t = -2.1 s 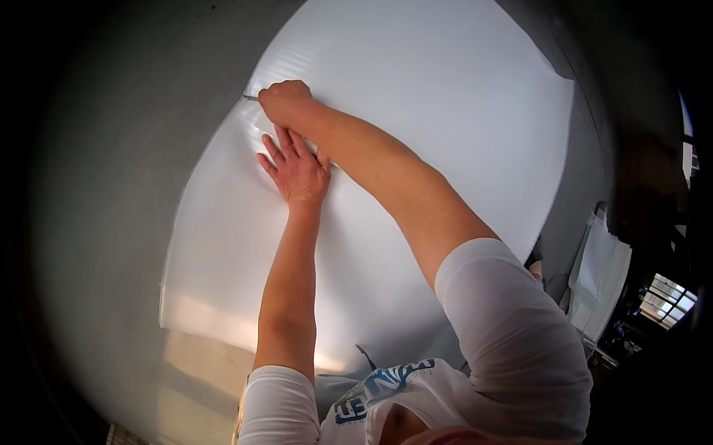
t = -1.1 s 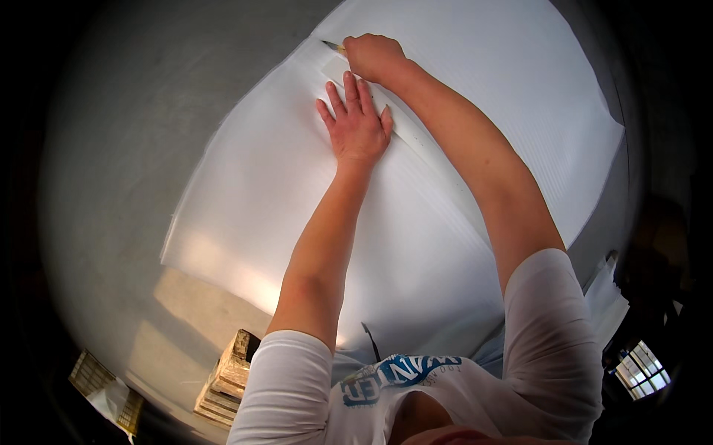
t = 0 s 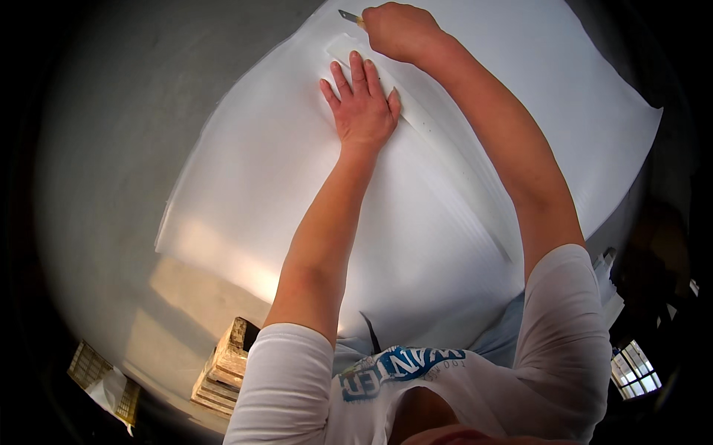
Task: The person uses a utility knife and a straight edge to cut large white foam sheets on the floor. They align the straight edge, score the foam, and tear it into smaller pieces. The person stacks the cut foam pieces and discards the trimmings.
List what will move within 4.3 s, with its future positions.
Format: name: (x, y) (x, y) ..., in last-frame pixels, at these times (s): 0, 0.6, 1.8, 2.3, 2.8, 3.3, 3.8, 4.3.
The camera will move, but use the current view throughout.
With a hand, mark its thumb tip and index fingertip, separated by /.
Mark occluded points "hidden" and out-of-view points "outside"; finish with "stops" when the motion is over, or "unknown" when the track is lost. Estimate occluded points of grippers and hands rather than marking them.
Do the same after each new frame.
utility knife with yellow handle: (359, 20) (348, 35) (402, 80) (415, 95) (427, 109) (453, 136) (450, 168) (447, 195)
left hand: (391, 93)/(365, 63) (393, 93)/(366, 62) (387, 85)/(364, 56) (451, 150)/(434, 121) (447, 151)/(422, 125) (451, 151)/(425, 125) (455, 191)/(437, 167) (439, 202)/(420, 182)
right hand: (372, 35)/(376, 31) (369, 49)/(365, 45) (418, 92)/(413, 90) (401, 78)/(394, 74) (437, 116)/(435, 111) (465, 148)/(463, 141) (436, 154)/(439, 148) (460, 205)/(458, 202)

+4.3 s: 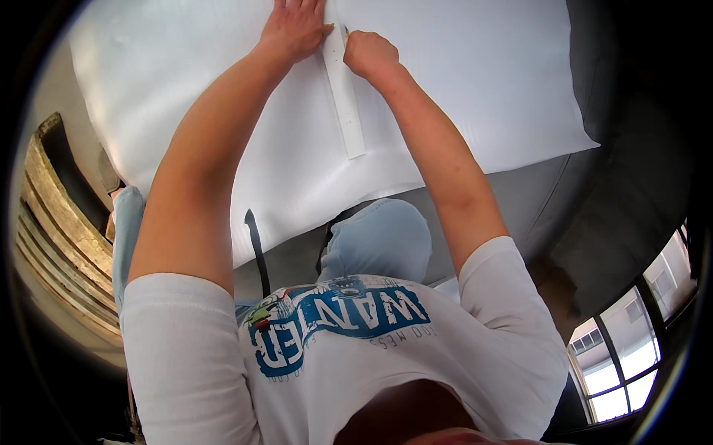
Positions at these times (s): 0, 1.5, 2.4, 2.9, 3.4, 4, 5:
utility knife with yellow handle: (346, 34) (355, 89) (351, 141) (371, 200) (401, 109) stops
long white straight edge: (335, 50) (335, 50) (335, 50) (335, 50) (318, 29) (295, 26) outside
wider stack of white foam sheets: (485, 61) (485, 61) (485, 61) (485, 61) (485, 61) (425, 108) (455, 37)
left hand: (330, 24)/outside (349, 73)/(361, 47) (336, 104)/(355, 84) (343, 99)/(366, 78) (356, 85)/(325, 60) (332, 69)/(294, 57) (333, 47)/(297, 40)
right hand: (357, 54)/(357, 53) (362, 102)/(360, 106) (352, 159)/(351, 158) (369, 216)/(375, 212) (396, 119)/(384, 125) (394, 117)/(381, 121) (394, 112)/(383, 118)

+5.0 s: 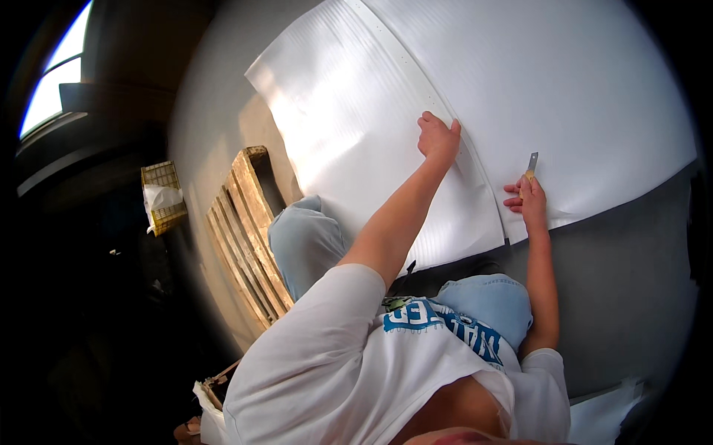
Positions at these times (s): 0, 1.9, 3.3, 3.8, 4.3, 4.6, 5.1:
utility knife with yellow handle: (530, 174) (524, 203) (503, 77) outside outside outside outside
long white straight edge: (419, 88) (462, 140) (442, 72) (440, 21) (456, 14) stops
wider stack of white foam sheets: (546, 83) (518, 123) outside stops
left hand: (457, 123)/(431, 122) (469, 192)/(490, 197) (445, 85)/(435, 62) (482, 69)/(467, 42) (499, 77)/(485, 46) (511, 78)/(496, 45) (513, 83)/(501, 49)
right hand: (524, 175)/(517, 184) (516, 209)/(511, 208) (509, 93)/(515, 103) outside outside outside outside

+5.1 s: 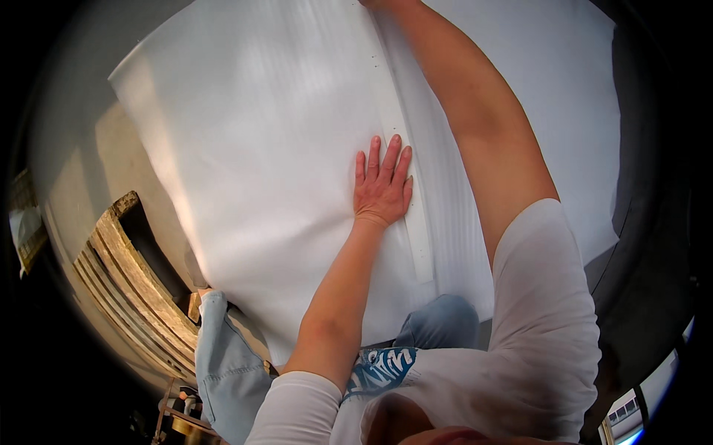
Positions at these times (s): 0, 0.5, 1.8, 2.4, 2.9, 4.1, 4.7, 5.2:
utility knife with yellow handle: outside outside (386, 82) (409, 185) (419, 247) (416, 266) (419, 283) (413, 284)
left hand: (407, 179)/(409, 148) (404, 182)/(406, 152) (396, 176)/(399, 149) (390, 166)/(388, 140) (415, 200)/(421, 175) (410, 255)/(416, 249) (414, 260)/(415, 251) (409, 260)/(410, 246)
right hand: outside (376, 10)/(375, 12) (400, 97)/(394, 91) (421, 204)/(418, 204) (426, 262)/(425, 261) (417, 280)/(417, 276) (419, 299)/(420, 296) (415, 294)/(415, 287)

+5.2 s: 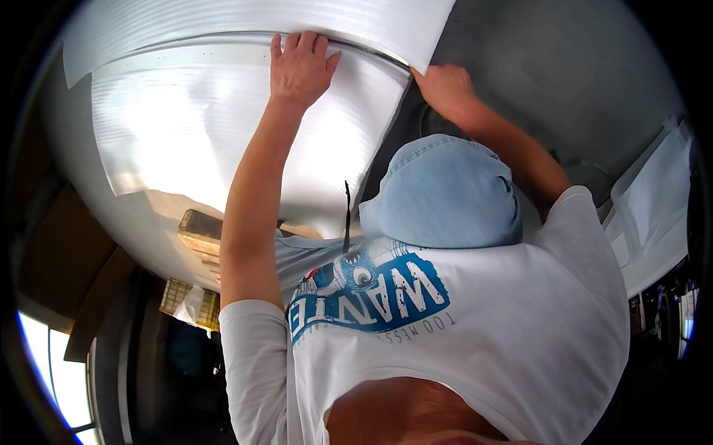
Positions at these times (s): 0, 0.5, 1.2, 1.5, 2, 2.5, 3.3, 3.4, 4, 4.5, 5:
utility knife with yellow handle: (411, 69) (397, 80) (347, 58) (291, 65) (301, 48) (313, 45) outside (231, 2) (246, 28) (264, 20) (255, 5)
long white straight edge: (234, 53) (234, 53) (234, 53) (234, 53) (145, 46) (160, 13) (127, 45) (127, 44) (136, 41) (146, 22) (142, 18)
narrower stack of white foam sheets: (223, 133) (223, 133) (223, 133) (223, 133) (201, 121) (179, 107) (204, 96) (211, 85) (194, 103) (180, 99) (183, 96)
left hand: (337, 53)/(323, 41) (337, 68)/(318, 58) (234, 96)/(219, 82) (201, 82)/(182, 70) (139, 103)/(118, 101) (93, 103)/(88, 102) (102, 92)/(100, 90) (102, 90)/(101, 87) (97, 92)/(97, 83) (106, 92)/(105, 85) (101, 91)/(90, 96)
right hand: (424, 79)/(424, 71) (414, 89)/(418, 86) (349, 66)/(366, 67) (298, 63)/(306, 56) (309, 53)/(319, 46) (313, 53)/(321, 45) (210, 20)/(220, 2) (224, 31)/(240, 3) (243, 51)/(245, 24) (262, 44)/(267, 14) (254, 25)/outside

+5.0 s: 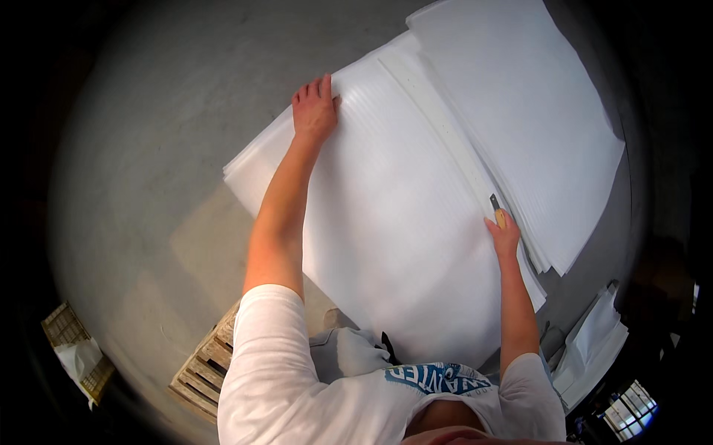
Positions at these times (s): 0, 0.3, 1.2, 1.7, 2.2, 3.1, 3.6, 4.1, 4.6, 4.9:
utility knife with yellow handle: (498, 212) (500, 215) (499, 252) (485, 274) (481, 273) (477, 266) (490, 241) (494, 216) stops
long white straight edge: (443, 125) (446, 128) (458, 137) (469, 170) (458, 170) (449, 163) (441, 136) (436, 123) stops
narrower stack of white foam sheets: (384, 202) (386, 202) (381, 223) (382, 231) (376, 231) (372, 222) (371, 210) (377, 208) (375, 201) (369, 193)
left hand: (338, 96)/(324, 77) (346, 102)/(335, 93) (361, 120)/(356, 126) (352, 127)/(353, 122) (346, 122)/(343, 113) (333, 112)/(315, 102) (325, 85)/(314, 81) (329, 105)/(316, 89) (331, 94)/(313, 86) (323, 98)/(306, 87)
right hand: (487, 220)/(500, 209) (488, 222)/(499, 213) (484, 257)/(495, 251) (472, 276)/(481, 273) (467, 275)/(479, 269) (464, 272)/(476, 264) (478, 247)/(492, 237) (481, 223)/(492, 213) stops

